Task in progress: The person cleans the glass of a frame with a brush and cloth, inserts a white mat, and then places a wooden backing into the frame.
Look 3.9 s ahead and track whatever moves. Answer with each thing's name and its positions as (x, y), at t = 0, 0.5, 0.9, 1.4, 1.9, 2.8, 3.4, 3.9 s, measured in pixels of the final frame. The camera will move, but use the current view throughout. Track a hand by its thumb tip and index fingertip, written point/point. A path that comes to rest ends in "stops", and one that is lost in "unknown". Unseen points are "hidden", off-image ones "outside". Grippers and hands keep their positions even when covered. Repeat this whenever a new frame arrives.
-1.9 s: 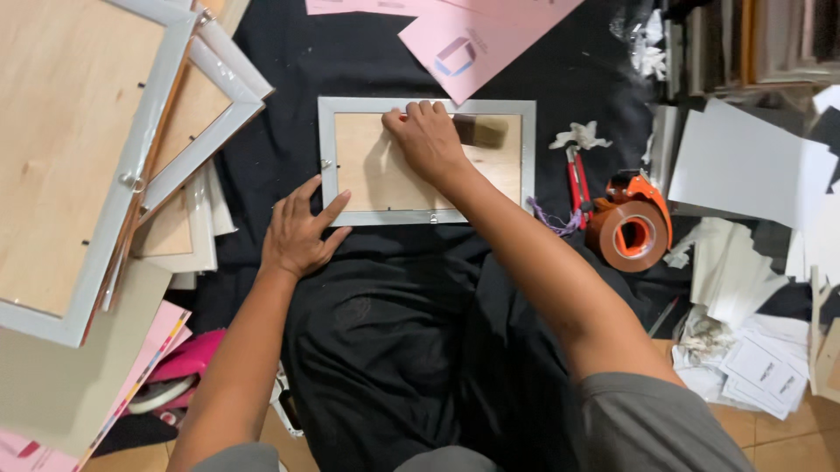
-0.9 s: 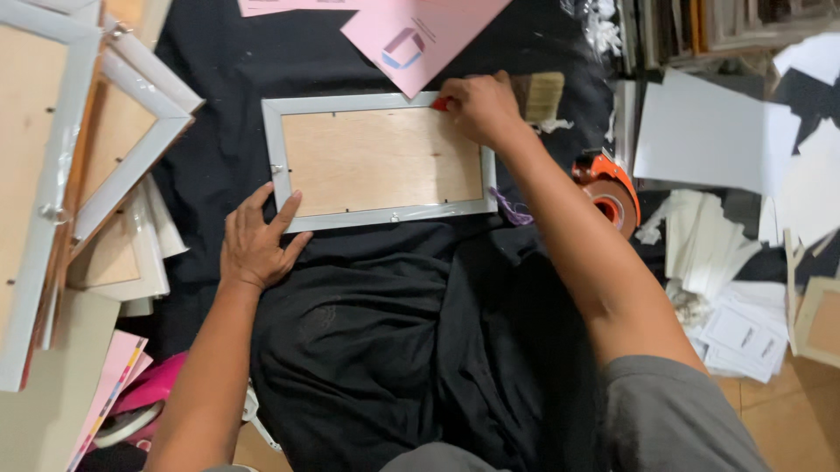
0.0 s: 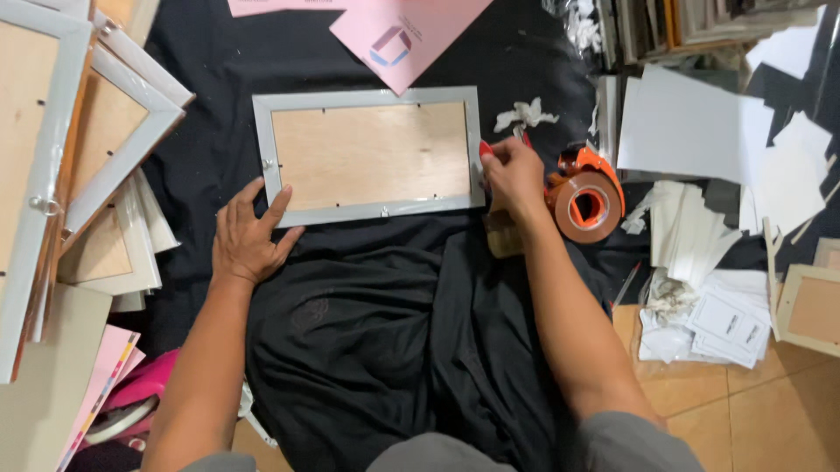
paintbrush with red-tipped handle: (499, 210) (489, 217) (477, 182) (464, 199) (361, 149) (319, 194) (270, 136) (366, 179)
left hand: (301, 226)/(288, 188) (301, 226)/(288, 188) (300, 226)/(288, 188) (299, 226)/(286, 186) (301, 227)/(263, 180) stops
right hand: (483, 158)/(488, 151) (473, 162)/(476, 160) (471, 161)/(474, 161) (444, 154)/(449, 146) (383, 130)/(383, 144) (340, 178)/(334, 183) (289, 107)/(291, 123) (398, 156)/(394, 159)

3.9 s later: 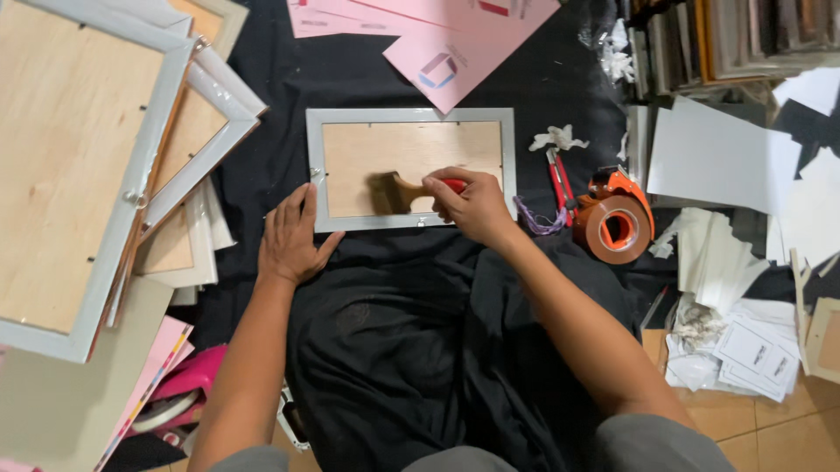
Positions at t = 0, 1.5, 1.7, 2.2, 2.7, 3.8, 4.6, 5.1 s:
paintbrush with red-tipped handle: (413, 190) (530, 154) (426, 191) (595, 105) (588, 107) stops
crumpled white cloth: (558, 138) (558, 138) (558, 138) (558, 138) (555, 132) (402, 212) (457, 140) (489, 97)
left hand: (343, 231)/(313, 185) (343, 231)/(314, 185) (345, 231)/(316, 185) (342, 228)/(317, 182) (345, 188)/(313, 174) (334, 146)/(302, 149) (339, 148)/(312, 146) (338, 148)/(316, 147)
right hand: (445, 170)/(440, 173) (522, 148)/(516, 153) (452, 182)/(448, 180) (631, 105)/(638, 123) (557, 137)/(559, 135) (399, 216)/(397, 218) (425, 195)/(414, 174) (485, 108)/(482, 106)

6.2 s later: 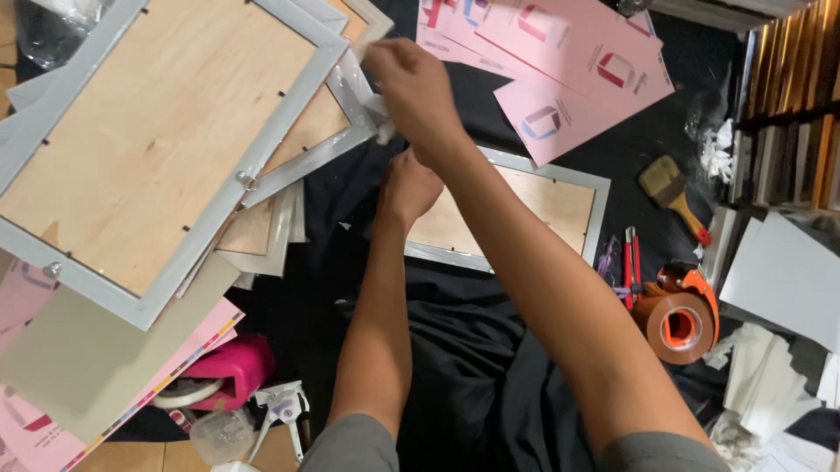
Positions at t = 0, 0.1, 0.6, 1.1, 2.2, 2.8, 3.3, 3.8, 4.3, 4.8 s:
crumpled white cloth: (382, 121) (355, 107) (359, 122) (550, 180) (591, 304) (559, 261) (408, 238) (457, 246) (556, 200) (467, 152)
gray picture frame with wooden backing: (155, 131) (159, 130) (162, 143) (287, 130) (507, 205) stops
left hand: (436, 165)/(434, 158) (433, 166)/(434, 168) (443, 146)/(453, 148) (441, 122)/(468, 121) (416, 173)/(412, 168) (424, 178)/(403, 168) (425, 177)/(402, 173) (430, 177)/(404, 150) (432, 179)/(410, 134) (422, 183)/(408, 137)
right hand: (376, 52)/(361, 49) (323, 32)/(348, 46) (321, 59)/(327, 71) (546, 122)/(536, 122) (592, 263)/(597, 263) (558, 271)/(558, 246) (399, 241)/(401, 242) (458, 249)/(461, 257) (536, 221)/(532, 220) (474, 176)/(474, 160)

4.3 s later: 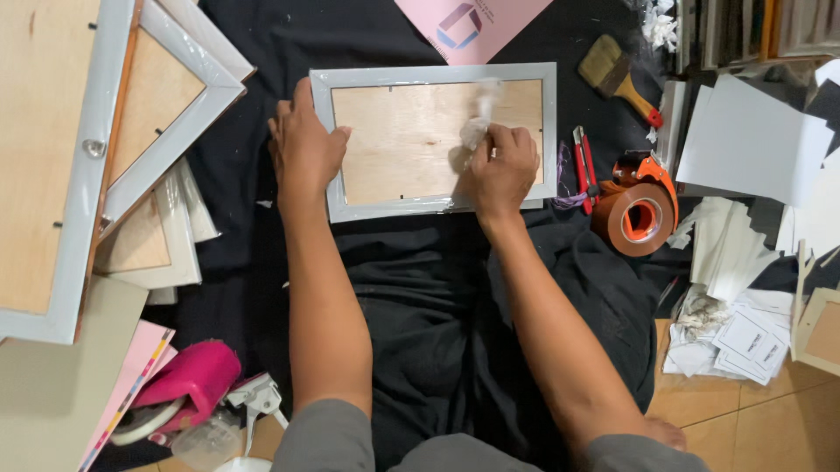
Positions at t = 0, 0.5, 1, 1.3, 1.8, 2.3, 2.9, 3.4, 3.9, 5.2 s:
paintbrush with red-tipped handle: (618, 80) (618, 80) (618, 80) (618, 80) (618, 80) (618, 80) (618, 80) (626, 60) (422, 158) (574, 123)
crumpled white cloth: (480, 121) (367, 87) (350, 71) (378, 61) (367, 42) (553, 51) (592, 154) (627, 163) stops
left hand: (345, 127)/(304, 77) (335, 133)/(303, 82) (341, 135)/(299, 71) (339, 133)/(309, 73) (335, 132)/(312, 75) (338, 129)/(311, 74) (333, 131)/(294, 97) (318, 107)/(282, 93) (315, 104)/(287, 94) (361, 116)/(301, 68)
right hand: (472, 148)/(467, 147) (392, 111)/(386, 93) (361, 82)/(360, 64) (372, 86)/(367, 89) (377, 66)/(373, 69) (549, 85)/(543, 75) (590, 159)/(594, 152) (639, 91)/(652, 78) (431, 170)/(429, 163) (560, 131)/(560, 131)

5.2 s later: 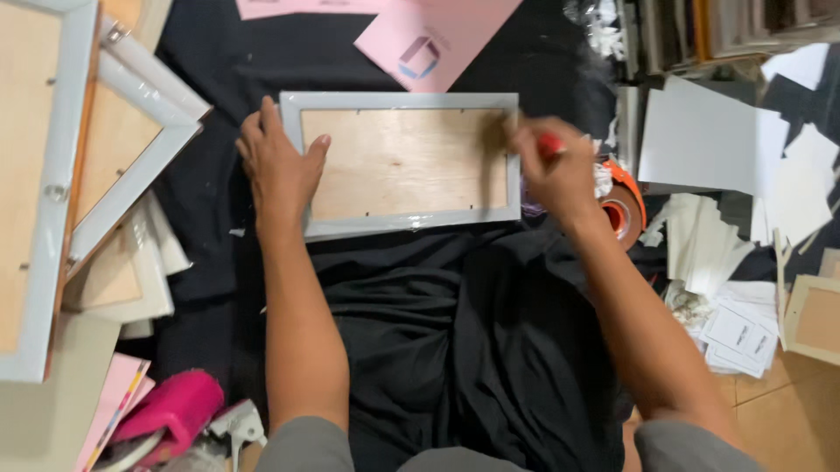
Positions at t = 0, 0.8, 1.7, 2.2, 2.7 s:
paintbrush with red-tipped handle: (522, 136) (349, 91) (283, 98) (210, 65) (250, 122)
gray picture frame with wooden backing: (404, 161) (409, 164) (405, 163) (384, 166) (393, 173)
gray picture frame with wooden backing: (29, 177) (29, 177) (29, 177) outside outside
left hand: (325, 144)/(264, 104) (317, 153)/(241, 123) (302, 125)/(263, 95) (282, 116)/(274, 115) (279, 128)/(273, 113)
right hand: (509, 145)/(509, 145) (349, 83)/(362, 100) (165, 37)/(180, 34) (36, 4)/(100, 20) (124, 97)/(150, 85)

